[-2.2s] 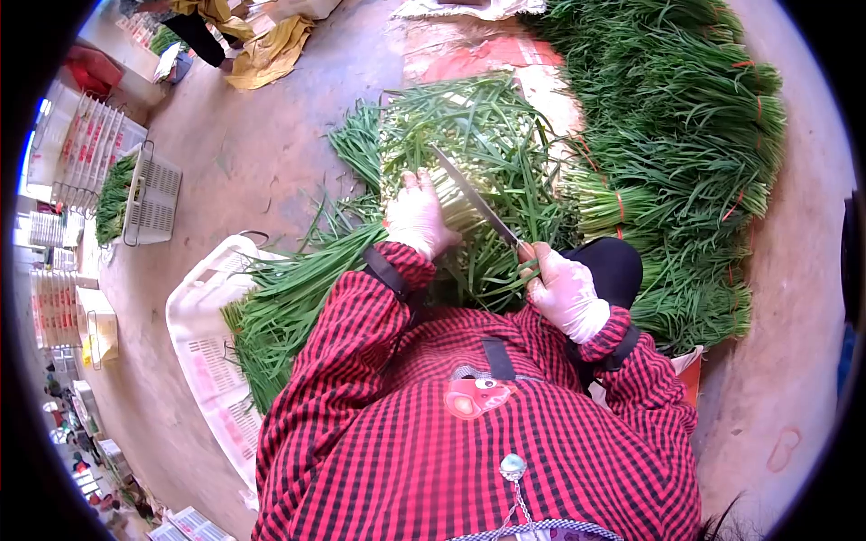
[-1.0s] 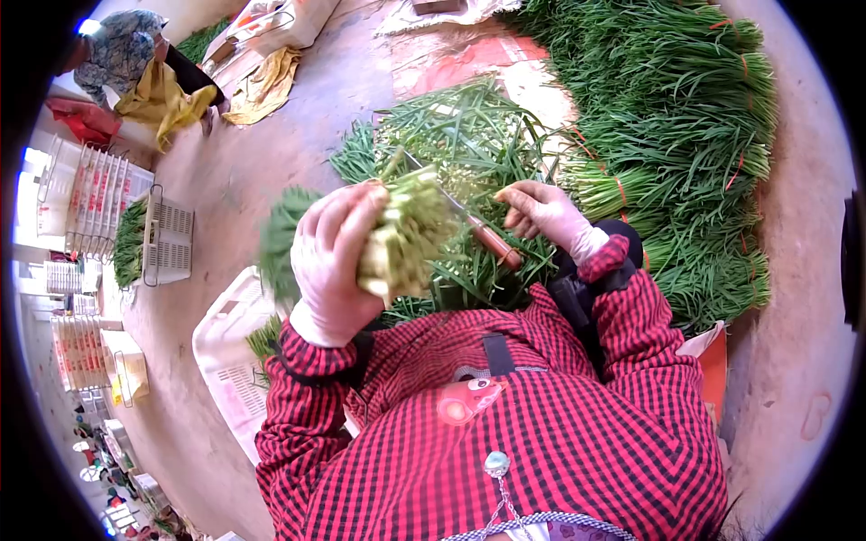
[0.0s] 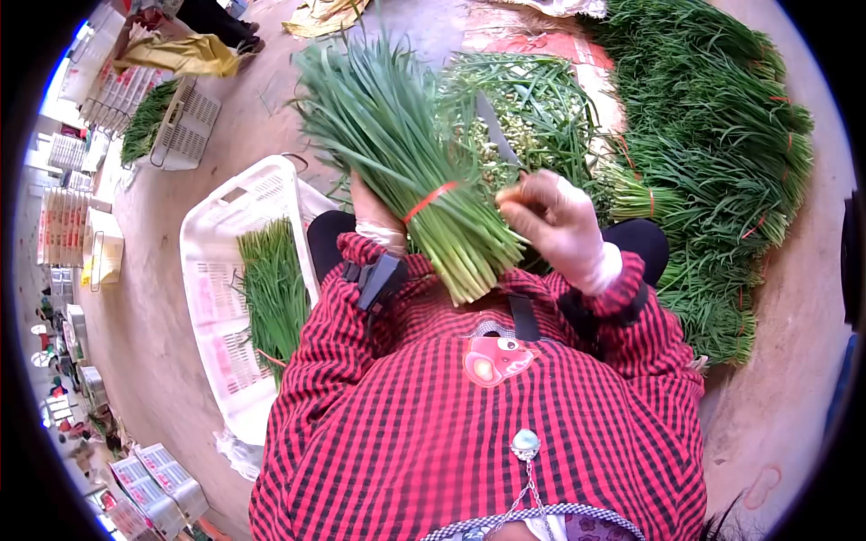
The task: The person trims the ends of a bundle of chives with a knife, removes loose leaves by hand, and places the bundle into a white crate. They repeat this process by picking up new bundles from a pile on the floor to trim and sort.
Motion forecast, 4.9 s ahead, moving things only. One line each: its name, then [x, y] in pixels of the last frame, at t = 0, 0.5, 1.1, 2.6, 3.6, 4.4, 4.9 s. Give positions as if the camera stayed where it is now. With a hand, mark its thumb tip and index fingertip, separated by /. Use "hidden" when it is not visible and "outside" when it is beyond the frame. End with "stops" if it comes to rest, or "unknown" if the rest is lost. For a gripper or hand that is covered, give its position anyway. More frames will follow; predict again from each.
chive bundle with red band: [403, 169] [380, 174] [313, 187] [287, 197] [408, 154] [405, 140] [394, 152]
left hand: [356, 156]/[387, 140] [329, 168]/[353, 149] [281, 189]/[297, 167] [247, 216]/[260, 188] [355, 142]/[376, 134] [366, 145]/[387, 139] [348, 148]/[373, 140]
right hand: [502, 216]/[503, 197] [474, 230]/[478, 227] [623, 227]/[629, 228] [606, 206]/[613, 200] [510, 113]/[508, 113] [417, 172]/[423, 160] [423, 183]/[433, 182]

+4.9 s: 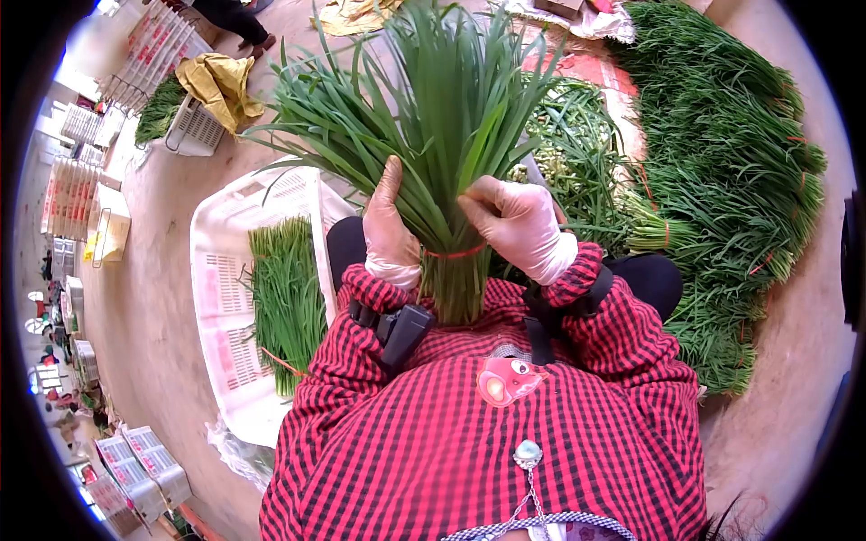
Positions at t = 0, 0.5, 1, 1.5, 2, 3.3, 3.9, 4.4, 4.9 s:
chive bundle with red band: [436, 169] [436, 174] [436, 163] [426, 175] [436, 167] [407, 160] [503, 180] [458, 130] [445, 176]
left hand: [389, 159]/[414, 154] [395, 161]/[419, 158] [392, 165]/[413, 156] [377, 169]/[388, 158] [396, 167]/[407, 156] [369, 162]/[394, 153] [438, 182]/[454, 200] [446, 127]/[456, 121] [404, 147]/[427, 147]
right hand: [465, 205]/[475, 205] [492, 196]/[500, 195] [449, 205]/[451, 190] [541, 154]/[542, 148] [465, 232]/[464, 230] [514, 192]/[512, 189] [513, 209]/[495, 201] [495, 145]/[483, 122] [542, 163]/[542, 152]

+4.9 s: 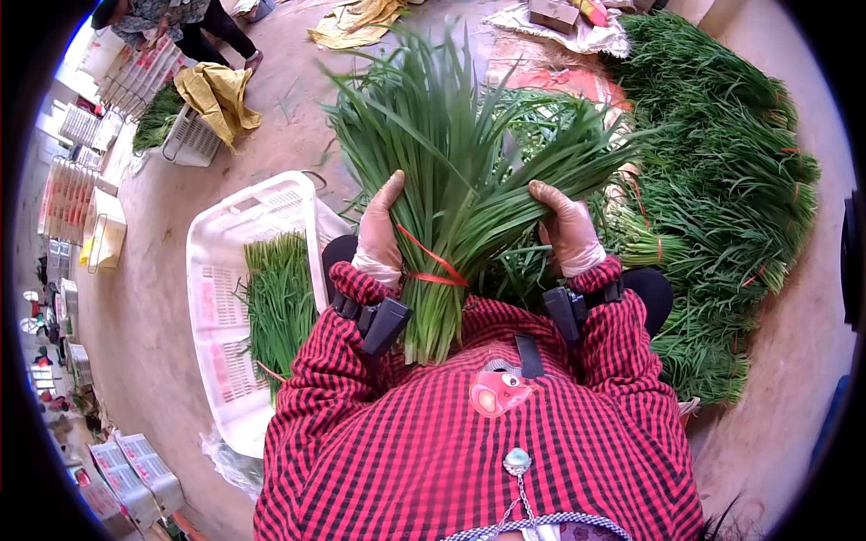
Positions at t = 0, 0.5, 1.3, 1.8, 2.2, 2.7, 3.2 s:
chive bundle with red band: [440, 200] [418, 181] [387, 202] [372, 200] [332, 201] [337, 203] [342, 205]
left hand: [400, 172]/[422, 170] [379, 157]/[403, 157] [325, 190]/[344, 177] [310, 190]/[326, 178] [273, 205]/[285, 191] unknown
right hand: [535, 188]/[535, 175] [467, 229]/[474, 212] [458, 259]/[461, 230] [472, 312]/[477, 316] [614, 255]/[621, 244] [473, 291]/[465, 265] [482, 282]/[473, 269]

